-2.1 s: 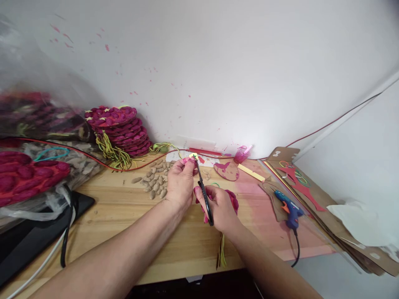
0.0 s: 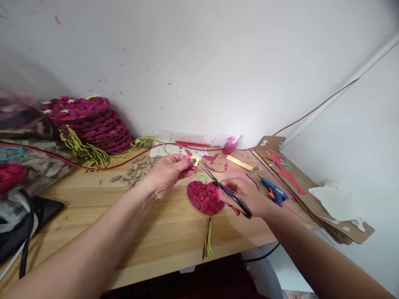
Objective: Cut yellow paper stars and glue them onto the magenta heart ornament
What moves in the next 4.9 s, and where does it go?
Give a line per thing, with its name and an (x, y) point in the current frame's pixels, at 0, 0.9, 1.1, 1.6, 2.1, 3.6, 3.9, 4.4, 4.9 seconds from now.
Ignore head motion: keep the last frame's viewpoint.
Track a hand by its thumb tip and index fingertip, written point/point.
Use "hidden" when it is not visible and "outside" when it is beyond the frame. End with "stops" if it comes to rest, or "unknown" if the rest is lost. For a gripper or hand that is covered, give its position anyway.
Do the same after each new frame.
black scissors: (218, 184) (228, 188) (228, 188) (225, 188) (224, 186) stops
small yellow paper piece with green star template: (195, 160) (198, 175) stops
left hand: (198, 161)/(192, 163) (201, 176)/(194, 173) (201, 177)/(194, 175) (199, 179)/(194, 175) (198, 178)/(194, 175) stops
right hand: (212, 195)/(226, 201) (226, 196)/(243, 193) (225, 198)/(243, 193) (223, 196)/(245, 195) (226, 192)/(243, 194) (225, 194)/(244, 195) (224, 195)/(243, 195) stops

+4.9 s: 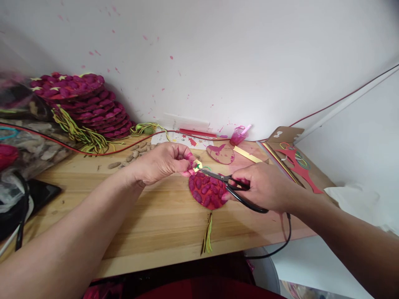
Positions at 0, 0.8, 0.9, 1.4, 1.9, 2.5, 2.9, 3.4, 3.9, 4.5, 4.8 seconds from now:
black scissors: (227, 179) (214, 172) (210, 172) (206, 171) (209, 170) (222, 177) (223, 179) (224, 180) (229, 165) (215, 143) (216, 144)
small yellow paper piece with green star template: (198, 165) (187, 159) (185, 159) (182, 160) (182, 153) (195, 150) (195, 151) (196, 154) (194, 148) (196, 155) (198, 158)
left hand: (200, 168)/(193, 164) (190, 163)/(183, 160) (188, 163)/(181, 160) (184, 162)/(178, 161) (185, 155)/(179, 155) (196, 151)/(189, 151) (197, 153)/(190, 152) (196, 156)/(189, 154) (195, 150)/(191, 151) (199, 158)/(193, 159) (201, 161)/(195, 162)
right hand: (229, 188)/(247, 192) (213, 181)/(229, 184) (208, 182)/(225, 183) (202, 181)/(217, 181) (205, 179)/(225, 181) (214, 186)/(230, 190) (215, 188)/(230, 193) (216, 189)/(236, 194) (217, 176)/(225, 179) (199, 156)/(199, 153) (201, 162)/(199, 158)

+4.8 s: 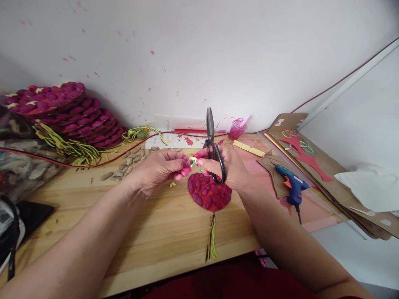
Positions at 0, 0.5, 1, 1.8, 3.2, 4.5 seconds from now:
black scissors: (211, 142) (209, 143) (210, 144) (205, 149) (207, 145) (210, 146)

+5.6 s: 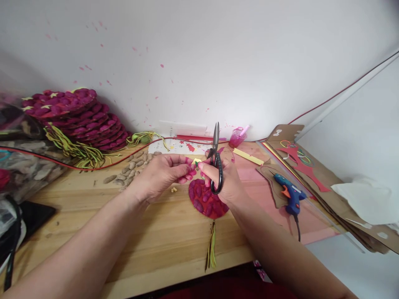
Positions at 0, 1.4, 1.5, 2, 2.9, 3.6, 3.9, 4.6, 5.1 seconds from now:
black scissors: (215, 153) (216, 151) (214, 151) (219, 150) (216, 152) (215, 152) (216, 152) (212, 154) (199, 171)
small yellow paper piece with green star template: (196, 164) (196, 160) (196, 163) (199, 162) (197, 163) (196, 159) (195, 159) (187, 150) (173, 139)
left hand: (201, 167)/(196, 167) (200, 162)/(195, 165) (201, 164)/(195, 168) (200, 163)/(198, 165) (200, 165)/(196, 166) (197, 159)/(192, 162) (198, 160)/(192, 163) (190, 152)/(186, 155) (176, 139)/(172, 146)
right hand: (198, 163)/(203, 166) (203, 158)/(204, 165) (200, 162)/(202, 166) (201, 159)/(207, 164) (199, 162)/(204, 167) (199, 163)/(203, 166) (199, 162)/(202, 166) (199, 163)/(202, 171) (190, 181)/(207, 186)

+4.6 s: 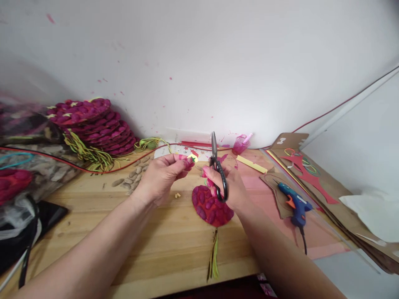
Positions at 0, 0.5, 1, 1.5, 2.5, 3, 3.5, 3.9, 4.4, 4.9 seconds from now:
black scissors: (216, 162) (203, 178) (203, 178) (203, 178) (202, 177) (202, 177) (202, 177) (201, 177) (200, 177) (199, 179)
small yellow paper piece with green star template: (193, 158) (180, 148) (181, 150) (181, 151) (182, 151) (182, 151) (182, 151) (182, 151) (181, 151) (179, 154)
left hand: (196, 160)/(191, 163) (183, 147)/(178, 153) (185, 150)/(180, 155) (186, 151)/(179, 155) (185, 151)/(180, 155) (186, 152)/(180, 156) (186, 151)/(181, 155) (186, 152)/(180, 156) (186, 153)/(180, 156) (185, 155)/(178, 159)
right hand: (203, 170)/(206, 178) (195, 187)/(210, 193) unknown

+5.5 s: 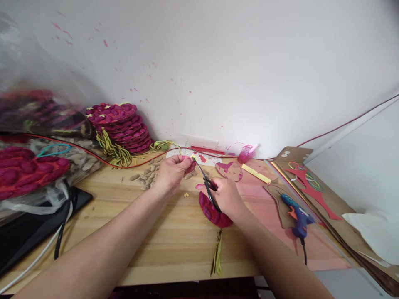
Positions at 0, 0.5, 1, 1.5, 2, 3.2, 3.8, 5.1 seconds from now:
black scissors: (207, 181) (208, 180) (223, 187) (241, 195) (236, 191) (236, 195) (235, 196) (216, 184)
small yellow paper piece with green star template: (193, 157) (191, 154) (200, 168) (209, 182) (209, 186) (208, 194) (208, 194) (194, 183)
left hand: (198, 158)/(190, 161) (195, 154)/(189, 157) (198, 167)/(196, 167) (209, 183)/(204, 180) (209, 190)/(204, 185) (205, 196)/(206, 194) (204, 197)/(205, 194) (193, 185)/(192, 182)

